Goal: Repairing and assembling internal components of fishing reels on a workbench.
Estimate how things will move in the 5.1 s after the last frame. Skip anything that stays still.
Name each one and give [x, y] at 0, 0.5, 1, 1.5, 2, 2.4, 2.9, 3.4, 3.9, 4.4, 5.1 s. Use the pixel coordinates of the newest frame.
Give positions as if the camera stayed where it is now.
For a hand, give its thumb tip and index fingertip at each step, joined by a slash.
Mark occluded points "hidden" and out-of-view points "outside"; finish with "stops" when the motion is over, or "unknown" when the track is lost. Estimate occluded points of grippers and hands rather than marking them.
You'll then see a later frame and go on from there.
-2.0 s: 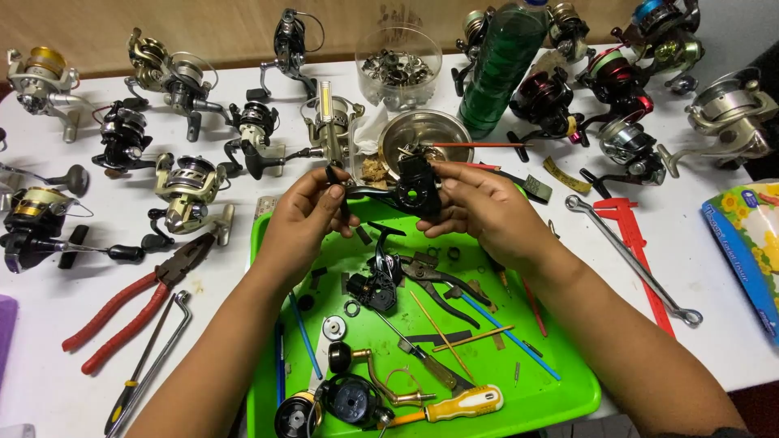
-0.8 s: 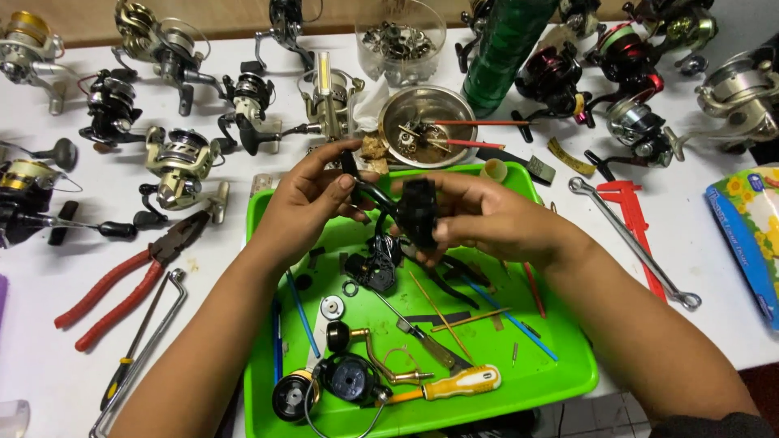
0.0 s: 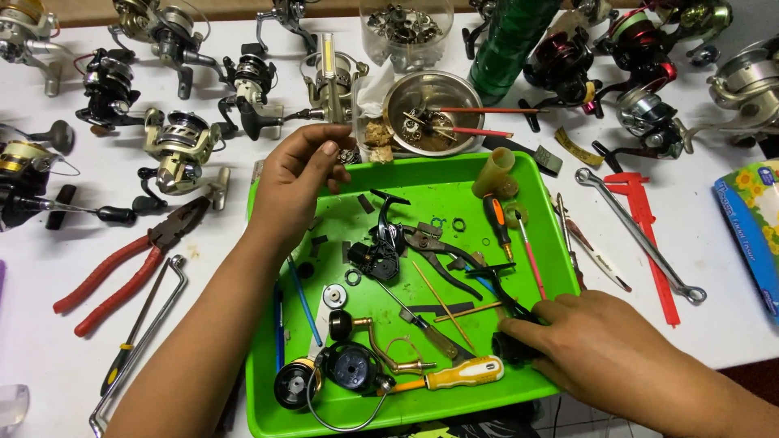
open black reel housing with stem: [377, 258] [377, 258] [377, 258] [377, 258] [382, 257] [339, 183] [325, 162] [328, 166] stops
gold crank handle with black knob: [374, 348] [374, 348] [374, 348] [374, 348] [374, 348] [376, 348] [384, 286] [361, 148] [371, 156] [379, 291] [371, 156]
left hand: [333, 147]/[349, 134] [316, 138]/[329, 123] [303, 135]/[308, 108] [361, 213]/[356, 169] [373, 265]/[376, 235] [334, 213]/[320, 166] [323, 190]/[310, 154] [326, 197]/[314, 161] stops
right hand: [536, 365]/[510, 331] [476, 278]/[450, 254] [405, 218]/[389, 220] [388, 213]/[390, 219] [416, 238]/[424, 239] [374, 330]/[372, 314] [383, 259]/[373, 265] [377, 114]/[370, 119] [384, 123]/[380, 132] [378, 266]/[374, 274] [393, 124]/[385, 131]

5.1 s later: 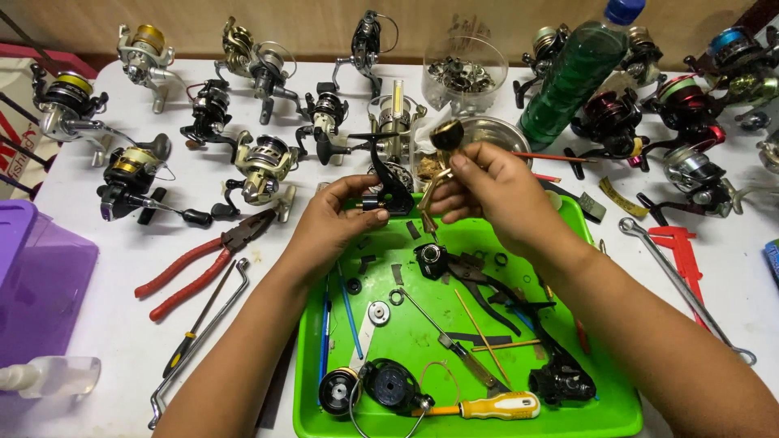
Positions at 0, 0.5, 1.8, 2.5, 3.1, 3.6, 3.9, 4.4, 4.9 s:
gold crank handle with black knob: [431, 186] [439, 266] [424, 332] [423, 330] [411, 327] stops
right hand: [455, 160]/[446, 165] [448, 242]/[441, 245] [416, 311]/[420, 306] [420, 302]/[424, 294] [567, 257]/[561, 246] [616, 344]/[607, 321] [620, 344]/[611, 325] [620, 354]/[613, 331] [617, 347]/[609, 329]

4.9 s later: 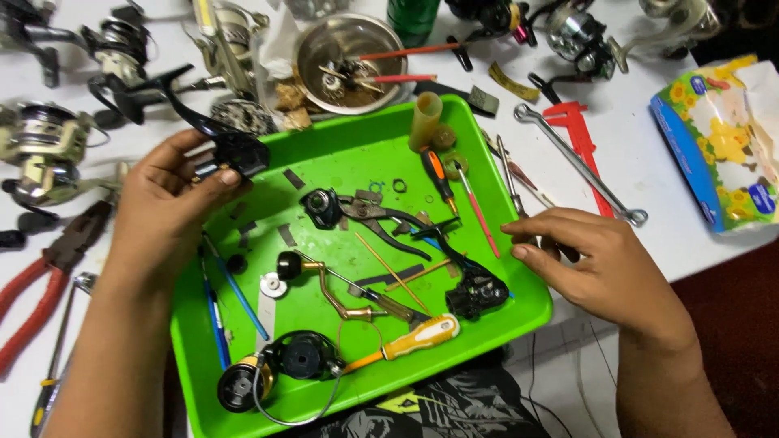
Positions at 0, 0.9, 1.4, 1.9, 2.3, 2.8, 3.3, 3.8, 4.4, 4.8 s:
open black reel housing with stem: [237, 153] [235, 173] [228, 209] [231, 198] [230, 196] [232, 196] [225, 186] [230, 194] [238, 190] [241, 190]
left hand: [233, 180]/[213, 141] [235, 199]/[212, 161] [223, 237]/[200, 189] [227, 225]/[201, 185] [231, 222]/[210, 180] [232, 223]/[222, 187] [231, 213]/[220, 178] [232, 220]/[223, 182] [240, 218]/[227, 179] [241, 217]/[225, 183]
right hand: [516, 252]/[507, 234] [471, 143]/[470, 127] [445, 170]/[443, 157] [446, 182]/[442, 163] [444, 187]/[440, 167] [441, 185]/[437, 163] [442, 185]/[437, 162] [442, 183]/[437, 164] [462, 92]/[449, 77] outside

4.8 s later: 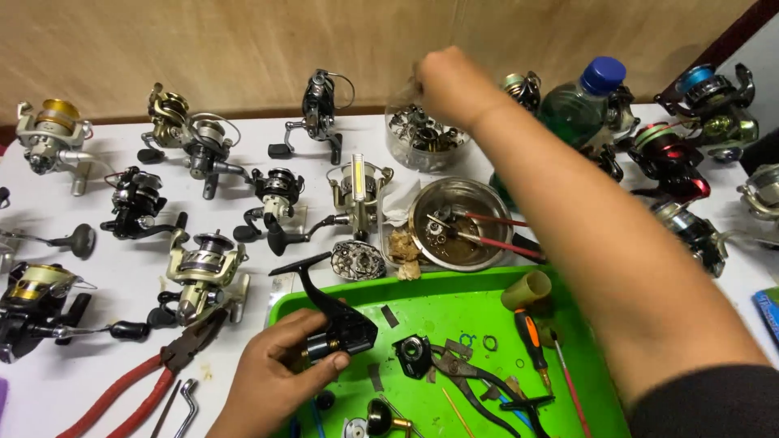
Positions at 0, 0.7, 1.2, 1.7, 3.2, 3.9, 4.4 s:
open black reel housing with stem: [346, 331] [348, 338] [349, 330] [349, 326] [389, 348] stops
small metal drive gear: hidden hidden [424, 99] [474, 152] [456, 307] [440, 316] [441, 310]
left hand: [343, 361]/[330, 316] [350, 361]/[349, 321] [347, 361]/[335, 319] [346, 356]/[333, 311] [438, 349]/[435, 287] [425, 320]/[433, 297] [431, 317]/[436, 294]
right hand: [435, 89]/[421, 95] [429, 102]/[422, 100] [431, 97]/[424, 91] [486, 158]/[468, 138] [475, 316]/[467, 294] [461, 321]/[448, 310] [456, 325]/[456, 309]

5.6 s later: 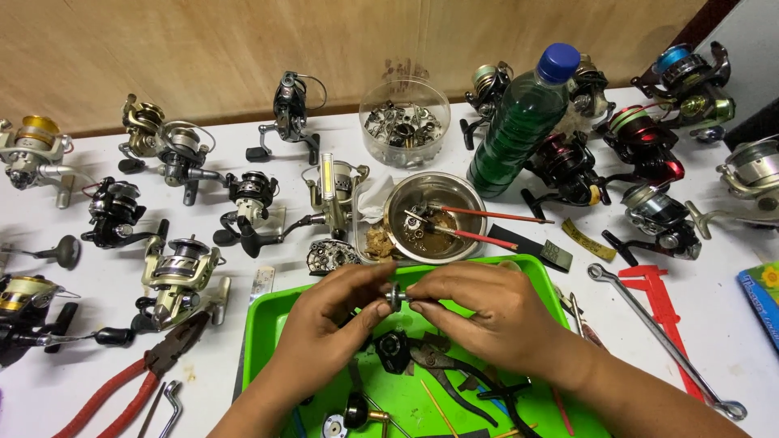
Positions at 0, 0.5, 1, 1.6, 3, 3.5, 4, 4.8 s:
small metal drive gear: [396, 296] [380, 289] [383, 288] hidden hidden hidden hidden hidden
left hand: [387, 304]/[396, 268] [369, 294]/[378, 259] [370, 297]/[376, 287] [368, 290]/[372, 257] [305, 269]/[295, 242] [317, 275]/[310, 232] [362, 241]/[373, 228] [366, 235]/[359, 235]
right hand: [414, 309]/[411, 296] [393, 302]/[391, 287] [396, 301]/[394, 287] [406, 156]/[393, 153] [398, 171]/[397, 161] [380, 266]/[385, 258] [373, 235]/[370, 232] [373, 228]/[372, 230]

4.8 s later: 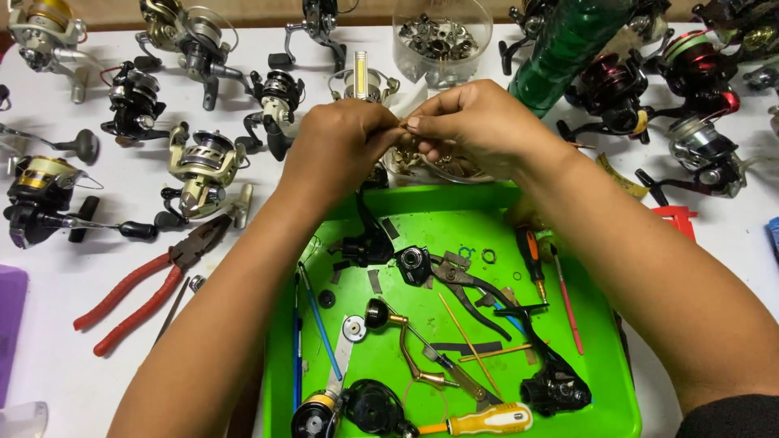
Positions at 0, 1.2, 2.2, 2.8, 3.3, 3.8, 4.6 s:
black and gold spool: [315, 419] [315, 419] [315, 419] [309, 427] [290, 338] [404, 310] [431, 289]
crumpled brown stained tissue: [407, 148] [393, 140] [394, 163] stops
left hand: [400, 135]/[394, 135] [369, 117]/[353, 114] [307, 268]/[307, 227] outside/[310, 401] [281, 373]/[288, 307] [408, 311]/[401, 289] [408, 304]/[394, 330]
right hand: [410, 127]/[408, 130] [395, 132]/[420, 150] [453, 261]/[444, 222] [565, 380]/[576, 311] [554, 363]/[564, 310] [432, 363]/[424, 318] [470, 296]/[456, 281]

